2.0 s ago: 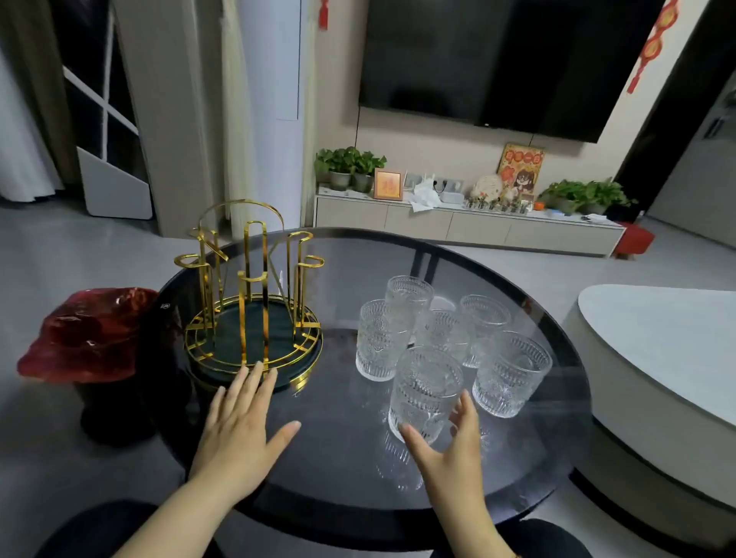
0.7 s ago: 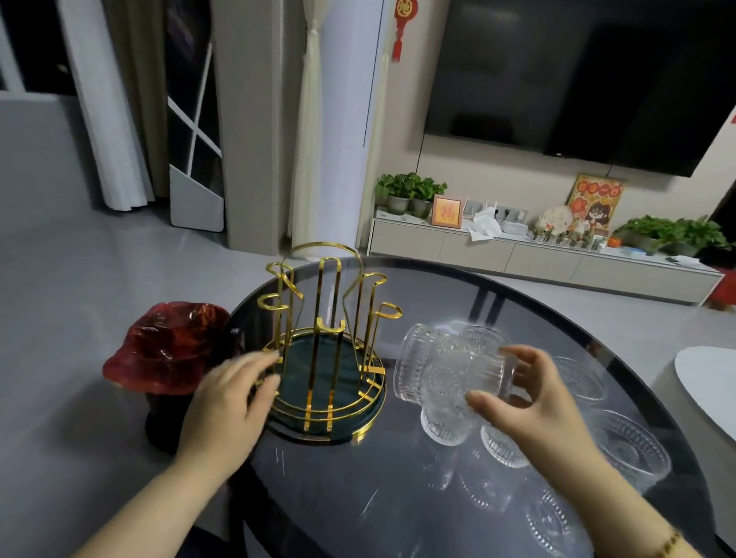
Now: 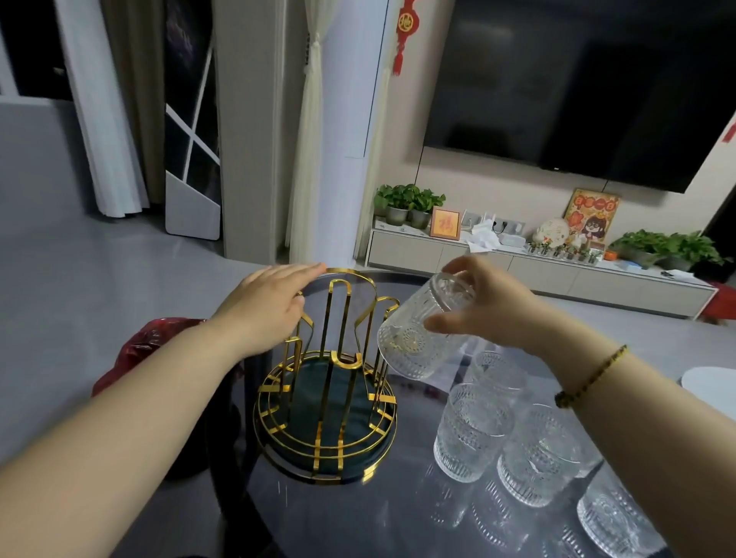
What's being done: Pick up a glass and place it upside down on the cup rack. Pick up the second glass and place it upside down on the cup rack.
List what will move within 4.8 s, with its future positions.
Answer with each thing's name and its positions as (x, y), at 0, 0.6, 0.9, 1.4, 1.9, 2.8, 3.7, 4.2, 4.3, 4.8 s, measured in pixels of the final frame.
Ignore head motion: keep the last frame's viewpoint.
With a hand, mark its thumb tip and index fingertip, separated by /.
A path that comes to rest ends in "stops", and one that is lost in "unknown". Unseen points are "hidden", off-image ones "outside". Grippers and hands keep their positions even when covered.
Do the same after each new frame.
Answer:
ribbed clear glass: (424, 327) (396, 365) (398, 370) stops
ribbed clear glass: (471, 431) (471, 431) (471, 431) (471, 431) (471, 431) (466, 416) (427, 254) (394, 284) (385, 294) (374, 325)
left hand: (302, 285)/(324, 251) (294, 295)/(322, 249) (300, 299)/(322, 252) (321, 295)/(317, 255) (410, 523)/(395, 489) (405, 532)/(398, 478) (332, 288)/(324, 249) stops
right hand: (419, 322)/(434, 266) (381, 363)/(382, 305) (382, 362)/(382, 311) (431, 369)/(444, 308) (457, 497)/(478, 467) (434, 433)/(486, 416) (418, 263)/(432, 229) (383, 288)/(387, 239) (378, 301)/(385, 250) (367, 332)/(373, 286)

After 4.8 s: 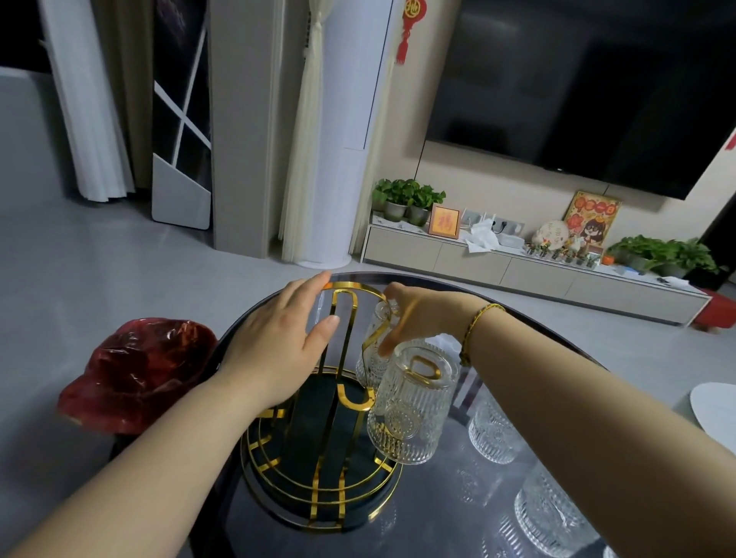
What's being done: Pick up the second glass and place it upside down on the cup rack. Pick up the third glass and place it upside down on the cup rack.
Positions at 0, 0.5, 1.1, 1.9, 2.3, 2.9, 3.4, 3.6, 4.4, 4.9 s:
ribbed clear glass: (381, 343) (389, 338) (395, 334) stops
ribbed clear glass: (670, 546) (670, 546) (670, 546) (670, 547) outside (496, 266) (379, 243) (361, 262) (337, 325) (336, 325)
left hand: (335, 306)/(328, 257) (330, 305)/(326, 257) outside/(447, 542) outside/(443, 534) outside/(447, 526) (328, 335)/(296, 268) (319, 337)/(295, 270) stops
right hand: (374, 353)/(380, 298) (392, 334)/(401, 277) (593, 520)/(616, 491) outside/(703, 553) (684, 551)/outside (488, 285)/(530, 244) (374, 253)/(391, 200) (358, 267)/(366, 214) (330, 327)/(325, 281) (331, 320)/(329, 272)

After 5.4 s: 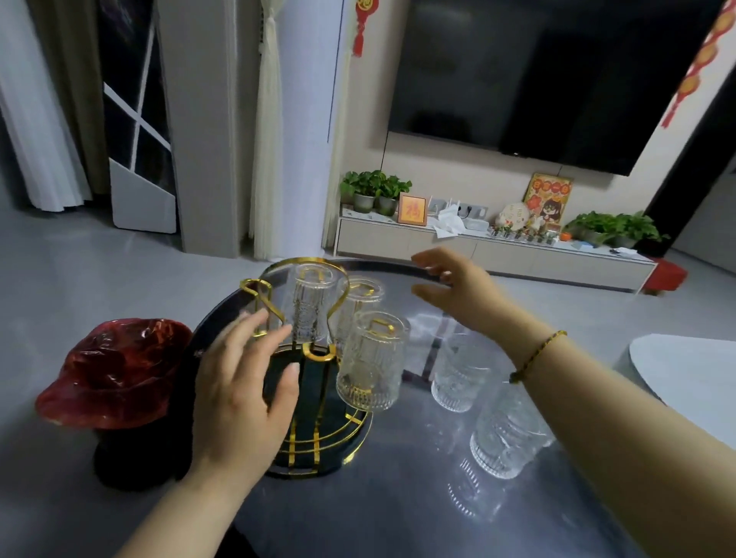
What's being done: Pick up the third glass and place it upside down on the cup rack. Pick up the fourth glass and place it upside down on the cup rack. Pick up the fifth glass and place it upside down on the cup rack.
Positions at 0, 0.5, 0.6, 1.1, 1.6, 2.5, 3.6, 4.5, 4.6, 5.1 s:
ribbed clear glass: (509, 431) (509, 431) (509, 431) (505, 417) (497, 358) (239, 227) (246, 314) stops
left hand: (294, 359)/(284, 328) (408, 498)/(400, 445) (410, 497)/(399, 446) (409, 498)/(399, 452) (319, 467)/(296, 418) (289, 479)/(280, 456) (290, 478)/(280, 445) (292, 462)/(284, 461) (335, 487)/(316, 480) (411, 512)/(404, 455)
right hand: (410, 286)/(408, 256) (534, 439)/(580, 408) (507, 460)/(556, 423) (474, 447)/(515, 420) (483, 396)/(515, 345) (228, 218)/(226, 165) (229, 315)/(230, 270) (326, 251)/(314, 238) (387, 282)/(377, 269) (546, 420)/(606, 405)

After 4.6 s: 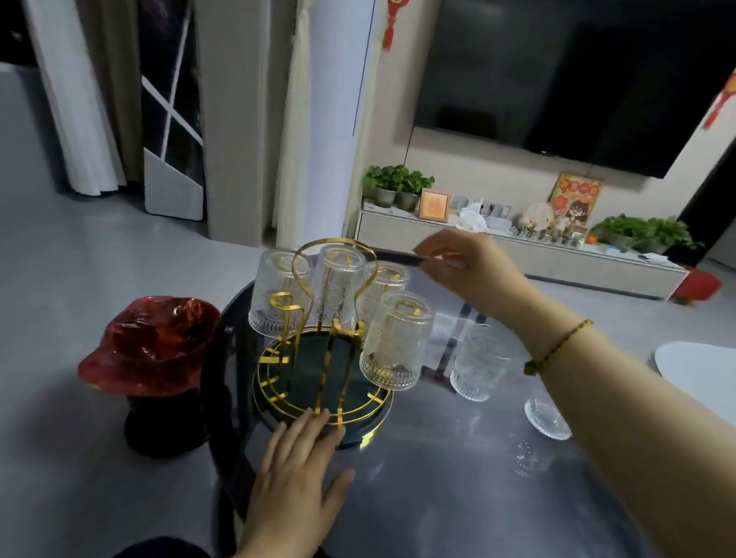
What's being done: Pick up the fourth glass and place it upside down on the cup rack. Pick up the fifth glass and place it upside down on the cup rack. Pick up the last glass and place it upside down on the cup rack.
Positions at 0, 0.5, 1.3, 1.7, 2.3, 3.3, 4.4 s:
ribbed clear glass: (550, 412) (550, 412) (569, 388) (556, 339) (385, 312) (341, 362) (340, 362)
left hand: (359, 458)/(339, 453) (430, 490)/(424, 436) (429, 490)/(424, 437) (384, 486)/(383, 461) (299, 445)/(285, 394) (297, 453)/(285, 394) (420, 496)/(412, 438)
right hand: (418, 265)/(408, 253) (568, 414)/(631, 403) (541, 399)/(584, 380) (566, 387)/(577, 318) (396, 335)/(392, 251) (325, 369)/(307, 300) (493, 390)/(528, 363)

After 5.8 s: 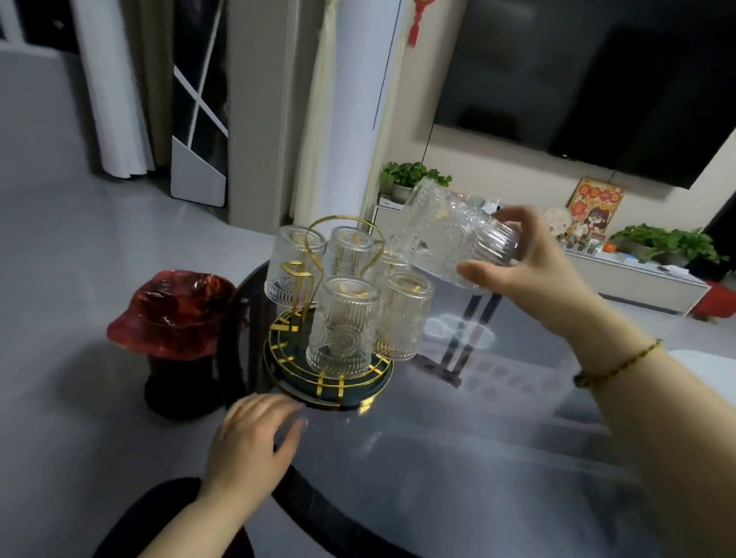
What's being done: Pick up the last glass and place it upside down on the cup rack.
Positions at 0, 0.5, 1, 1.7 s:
ribbed clear glass: (454, 236) (311, 213) (285, 268) (288, 298)
left hand: (314, 403)/(304, 415) (300, 401)/(262, 351) (295, 427)/(281, 378) (294, 407)/(285, 367)
right hand: (463, 274)/(482, 217) (315, 217)/(317, 158) (283, 270)/(273, 219) (283, 295)/(272, 239)

